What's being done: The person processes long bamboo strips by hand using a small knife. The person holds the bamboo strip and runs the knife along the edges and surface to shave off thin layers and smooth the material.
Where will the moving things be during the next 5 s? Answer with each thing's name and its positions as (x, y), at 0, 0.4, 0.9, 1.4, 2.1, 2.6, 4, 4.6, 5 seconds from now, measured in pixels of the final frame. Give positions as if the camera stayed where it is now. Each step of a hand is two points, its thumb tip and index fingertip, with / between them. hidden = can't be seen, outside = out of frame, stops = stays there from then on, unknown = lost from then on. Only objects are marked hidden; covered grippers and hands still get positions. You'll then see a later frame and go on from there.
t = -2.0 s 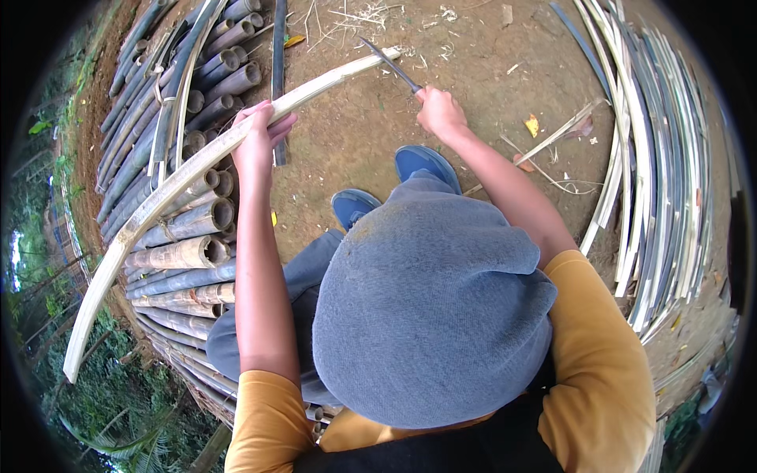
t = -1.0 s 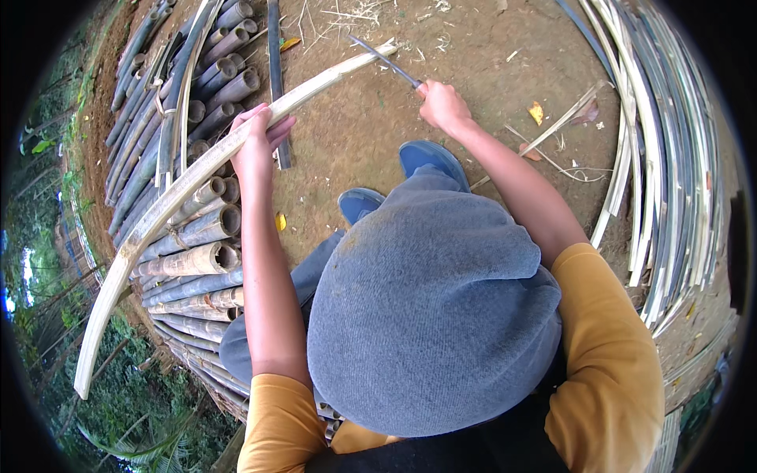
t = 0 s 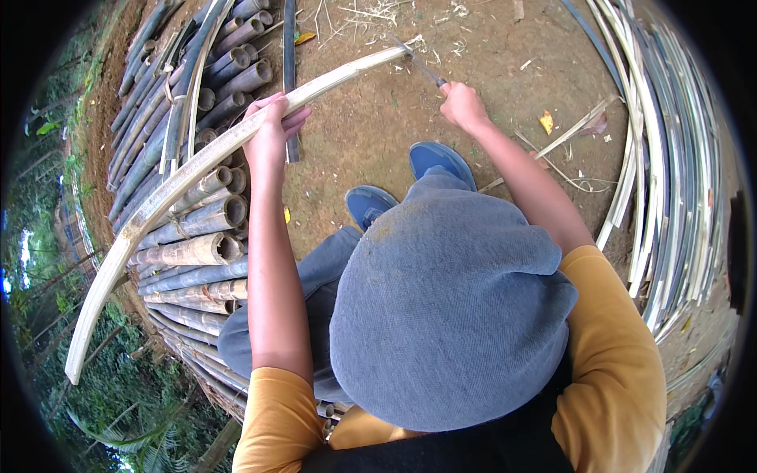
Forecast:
long pale bamboo strip: (225, 143) (228, 143) (226, 145) (227, 147) (225, 145) (221, 147) (222, 155) (221, 163) (223, 163)
small dark-bladed knife: (426, 69) (410, 65) (412, 57) (396, 69) (416, 68) (415, 62) (423, 96) (436, 97) (431, 93)
left hand: (280, 97)/(284, 96) (280, 100)/(283, 97) (278, 102)/(280, 100) (268, 109)/(272, 106) (274, 102)/(276, 101) (274, 102)/(277, 100) (280, 105)/(281, 104) (289, 101)/(289, 103) (288, 103)/(289, 109)
right hand: (444, 89)/(449, 93) (435, 89)/(440, 94) (429, 77)/(436, 82) (422, 94)/(428, 99) (435, 92)/(442, 97) (433, 85)/(440, 90) (446, 129)/(452, 133) (452, 145)/(460, 150) (450, 134)/(456, 143)

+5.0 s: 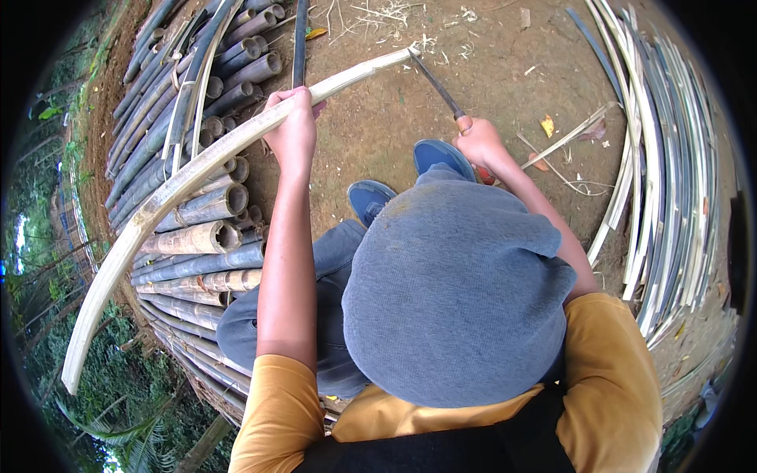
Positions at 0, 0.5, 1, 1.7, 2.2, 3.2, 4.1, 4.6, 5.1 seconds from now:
long pale bamboo strip: (233, 142) (234, 141) (239, 137) (237, 136) (239, 132) (233, 167) (227, 189) (232, 187) (236, 185)
small dark-bladed knife: (441, 91) (441, 89) (430, 82) (411, 82) (404, 77) (419, 80) (423, 81) (433, 76) (427, 91)
left hand: (303, 88)/(303, 94) (307, 87)/(306, 91) (300, 87)/(299, 93) (297, 87)/(297, 93) (302, 84)/(302, 88) (288, 125)/(288, 121) (278, 143)/(281, 136) (275, 149)/(276, 140) (271, 149)/(275, 141)
right hand: (457, 132)/(462, 141) (457, 124)/(463, 130) (443, 115)/(448, 117) (442, 118)/(448, 120) (438, 110)/(443, 112) (442, 103)/(447, 107) (449, 106)/(457, 107) (452, 113)/(458, 114) (453, 115)/(463, 116)

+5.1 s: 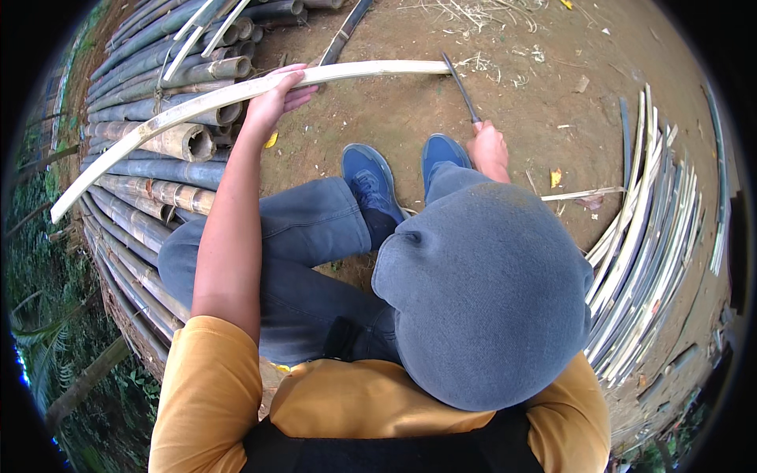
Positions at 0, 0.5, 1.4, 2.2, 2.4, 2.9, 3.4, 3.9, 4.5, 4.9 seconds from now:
long pale bamboo strip: (242, 91) (245, 90) (243, 84) (241, 73) (243, 71) (243, 72) (233, 40) outside outside outside
small dark-bladed knife: (465, 95) (468, 93) (452, 90) (461, 89) (452, 85) (451, 87) (511, 99) (521, 95) (535, 100) (533, 107)
left hand: (300, 71)/(305, 66) (299, 72)/(305, 66) (306, 66)/(310, 60) (314, 57)/(318, 52) (312, 54)/(317, 51) (321, 55)/(326, 50) (343, 35)/(347, 32) (374, 9)/(374, 8) (370, 6)/(370, 7) (382, 9)/(380, 9)
right hand: (477, 127)/(483, 132) (475, 132)/(477, 134) (471, 126)/(475, 131) (470, 118)/(471, 123) (461, 120)/(462, 125) (464, 122)/(466, 128) (515, 125)/(516, 134) (535, 135)/(539, 142) (549, 138)/(556, 137) (542, 143)/(544, 138)

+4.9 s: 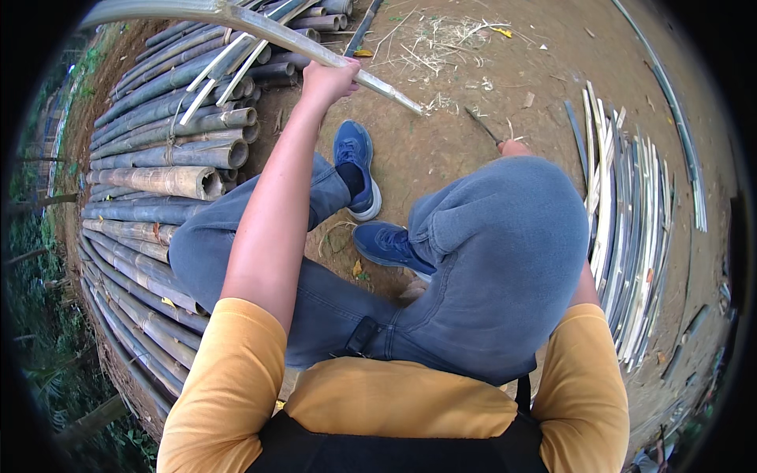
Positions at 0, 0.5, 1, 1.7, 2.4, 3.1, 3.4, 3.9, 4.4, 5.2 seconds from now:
long pale bamboo strip: (274, 33) (267, 61) (254, 89) (279, 94) (292, 133) (291, 136) (292, 146) (299, 148) (301, 153) (304, 154)
small dark-bladed knife: (486, 129) (482, 129) (487, 139) (459, 106) (432, 119) (429, 112) (439, 111) (448, 117) (454, 115) (467, 113)
left hand: (357, 65)/(354, 65) (351, 77)/(351, 75) (327, 81)/(328, 81) (353, 81)/(353, 79) (366, 115)/(362, 111) (367, 118)/(362, 117) (374, 122)/(368, 120) (366, 126)/(360, 124) (362, 133)/(358, 129) (363, 134)/(359, 129)
right hand: (500, 157)/(501, 153) (500, 157)/(497, 151) (500, 164)/(504, 170) (471, 149)/(478, 152) (464, 157)/(469, 155) (460, 145)/(467, 141) (464, 144)/(466, 142) (477, 144)/(478, 144) (472, 146)/(474, 144) (479, 138)/(482, 139)

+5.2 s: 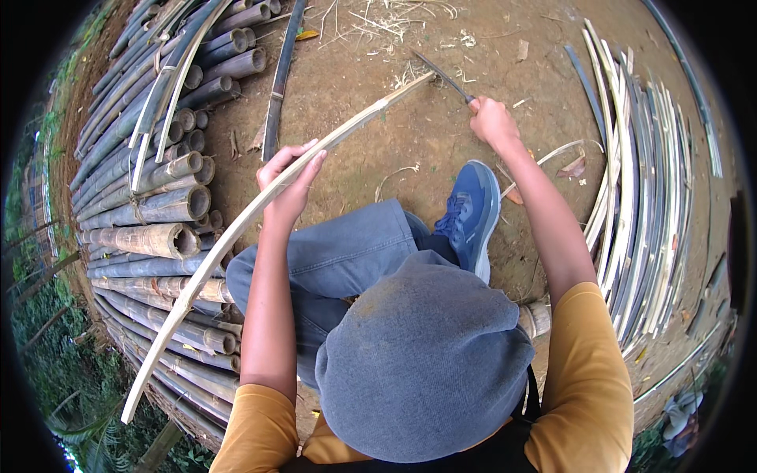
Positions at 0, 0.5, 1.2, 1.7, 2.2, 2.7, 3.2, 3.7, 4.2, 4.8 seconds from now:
long pale bamboo strip: (257, 205) (253, 198) (257, 193) (255, 196) (256, 200) (239, 217) (244, 224) (243, 222) (248, 217) (245, 205)
small dark-bladed knife: (451, 82) (431, 85) (444, 77) (421, 85) (419, 83) (431, 81) (433, 81) (437, 78) (438, 81) (437, 85)
right hand: (472, 112)/(475, 111) (465, 112)/(468, 112) (468, 103)/(472, 104) (461, 108)/(465, 110) (455, 107)/(460, 107) (462, 110)/(466, 108) (465, 105)/(470, 105) (461, 108)/(467, 108) (464, 107)/(470, 108) (468, 115)/(472, 113)

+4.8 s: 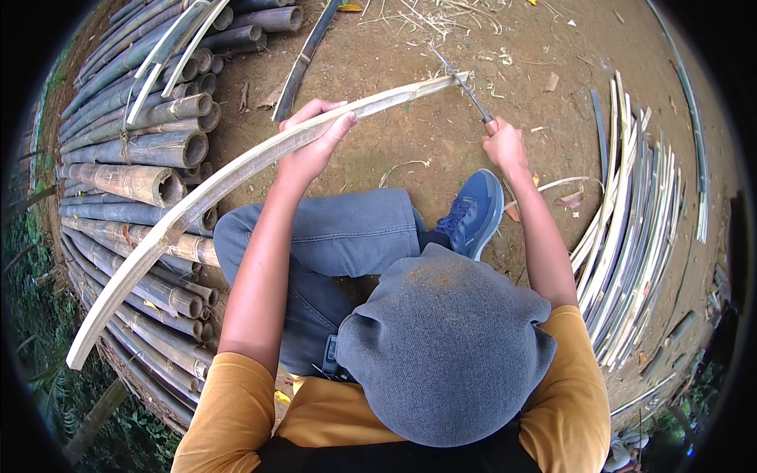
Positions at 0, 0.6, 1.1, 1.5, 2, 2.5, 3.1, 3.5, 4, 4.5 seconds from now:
long pale bamboo strip: (255, 158) (266, 143) (264, 134) (264, 129) (264, 138) (264, 137) (273, 178) (271, 159) (268, 141) (263, 145)
small dark-bladed knife: (468, 92) (456, 91) (472, 96) (471, 100) (464, 103) (474, 107) (485, 104) (487, 97) (463, 95) (478, 98)
left hand: (351, 117)/(343, 113) (333, 108)/(330, 112) (323, 103)/(321, 106) (325, 100)/(322, 104) (326, 105)/(324, 108) (326, 105)/(324, 108) (347, 138)/(345, 126) (348, 124)/(343, 118) (329, 109)/(324, 114) (325, 114)/(321, 113)

